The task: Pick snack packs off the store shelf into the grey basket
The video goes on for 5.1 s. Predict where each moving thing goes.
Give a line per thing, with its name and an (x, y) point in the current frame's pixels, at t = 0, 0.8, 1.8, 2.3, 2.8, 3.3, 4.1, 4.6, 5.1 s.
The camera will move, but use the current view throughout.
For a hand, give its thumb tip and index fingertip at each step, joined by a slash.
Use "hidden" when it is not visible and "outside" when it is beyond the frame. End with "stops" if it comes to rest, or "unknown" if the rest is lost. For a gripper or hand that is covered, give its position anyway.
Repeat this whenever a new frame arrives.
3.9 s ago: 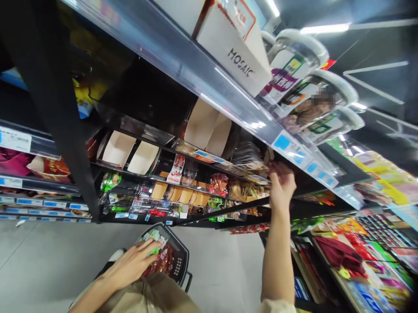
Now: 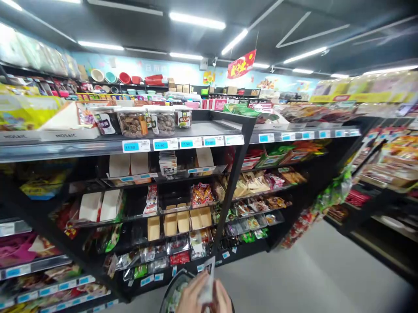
grey shopping basket: (178, 294) (178, 294) (178, 294) (178, 294) (178, 294) (178, 294) (178, 294) (178, 294) (199, 304)
white and black seaweed snack pack: (207, 280) (209, 233) (198, 230) (190, 158) hidden hidden (169, 169) stops
left hand: (206, 293)/(211, 276) (214, 250)/(218, 250) (189, 248)/(194, 255) (165, 283)/(174, 281) (156, 307)/(168, 306) outside outside outside outside

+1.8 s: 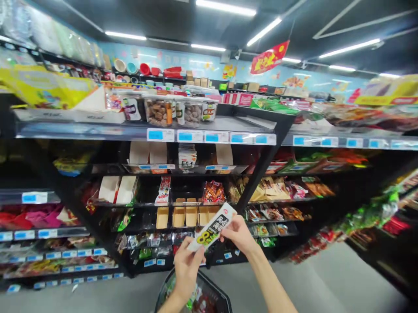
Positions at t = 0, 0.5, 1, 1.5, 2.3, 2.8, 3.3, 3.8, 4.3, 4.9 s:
grey shopping basket: (199, 297) (199, 297) (199, 297) (199, 297) (199, 297) (199, 297) (193, 307) (193, 308) (189, 312) (189, 312)
white and black seaweed snack pack: (212, 229) (211, 153) hidden hidden (188, 162) stops
orange stick snack packet: hidden hidden hidden hidden hidden hidden hidden outside outside (203, 287)
left hand: (202, 246)/(207, 254) (174, 275)/(182, 273) (164, 296)/(175, 296) (161, 305)/(170, 305) outside outside outside outside outside (196, 306)/(199, 298)
right hand: (221, 232)/(219, 228) (214, 158)/(215, 156) unknown

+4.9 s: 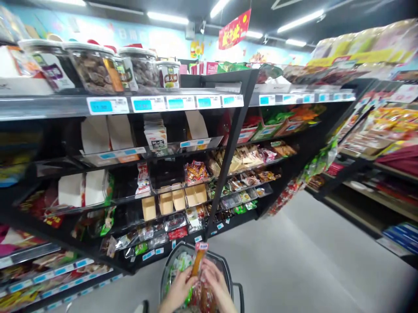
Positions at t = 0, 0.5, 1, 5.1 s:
orange stick snack packet: (199, 259) (191, 261) (193, 271) hidden
left hand: (194, 277)/(197, 270) (187, 278)/(190, 294) (190, 295)/(192, 285) outside
right hand: (208, 270)/(202, 262) (191, 273)/(193, 273) (194, 288)/(193, 283) (200, 310)/(198, 305)

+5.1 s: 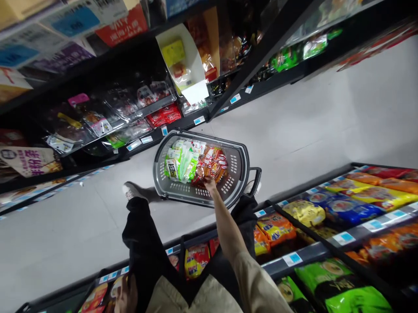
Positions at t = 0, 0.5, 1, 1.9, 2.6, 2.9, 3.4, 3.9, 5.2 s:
orange stick snack packet: (208, 172) (216, 184) (290, 291) hidden hidden hidden hidden hidden hidden

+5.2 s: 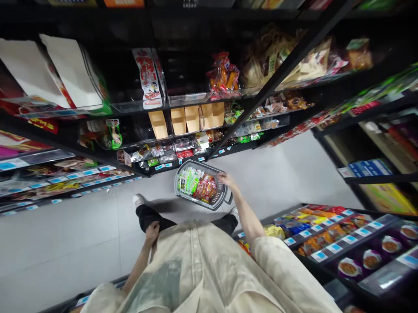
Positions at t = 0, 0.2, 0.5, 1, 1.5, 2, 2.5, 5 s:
grey shopping basket: (201, 184) (201, 184) (201, 184) (202, 181) (204, 182) (203, 183) (200, 181) (204, 174)
left hand: (160, 227)/(162, 227) (157, 227)/(157, 227) (171, 211)/(172, 210) (186, 198)/(186, 193) (180, 201)/(185, 195) (180, 210)/(185, 200) (178, 212)/(185, 203) (200, 196)/(203, 189)
right hand: (216, 175)/(218, 176) (213, 191)/(217, 195) (197, 209)/(197, 209) (198, 208)/(200, 199) (202, 206)/(200, 202) (204, 208)/(201, 204) (202, 210)/(199, 205) (198, 206)/(196, 202)

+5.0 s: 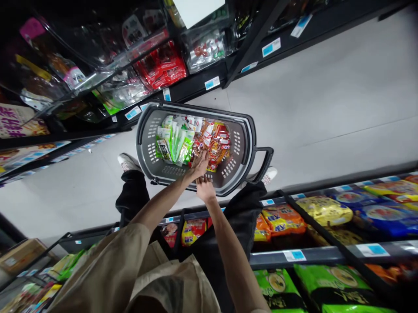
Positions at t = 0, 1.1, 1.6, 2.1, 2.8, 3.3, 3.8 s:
orange stick snack packet: (204, 153) (186, 304) hidden hidden hidden hidden hidden
left hand: (203, 167)/(210, 153) (196, 305)/(177, 270) unknown
right hand: (199, 185)/(196, 176) (210, 194)/(206, 191) unknown

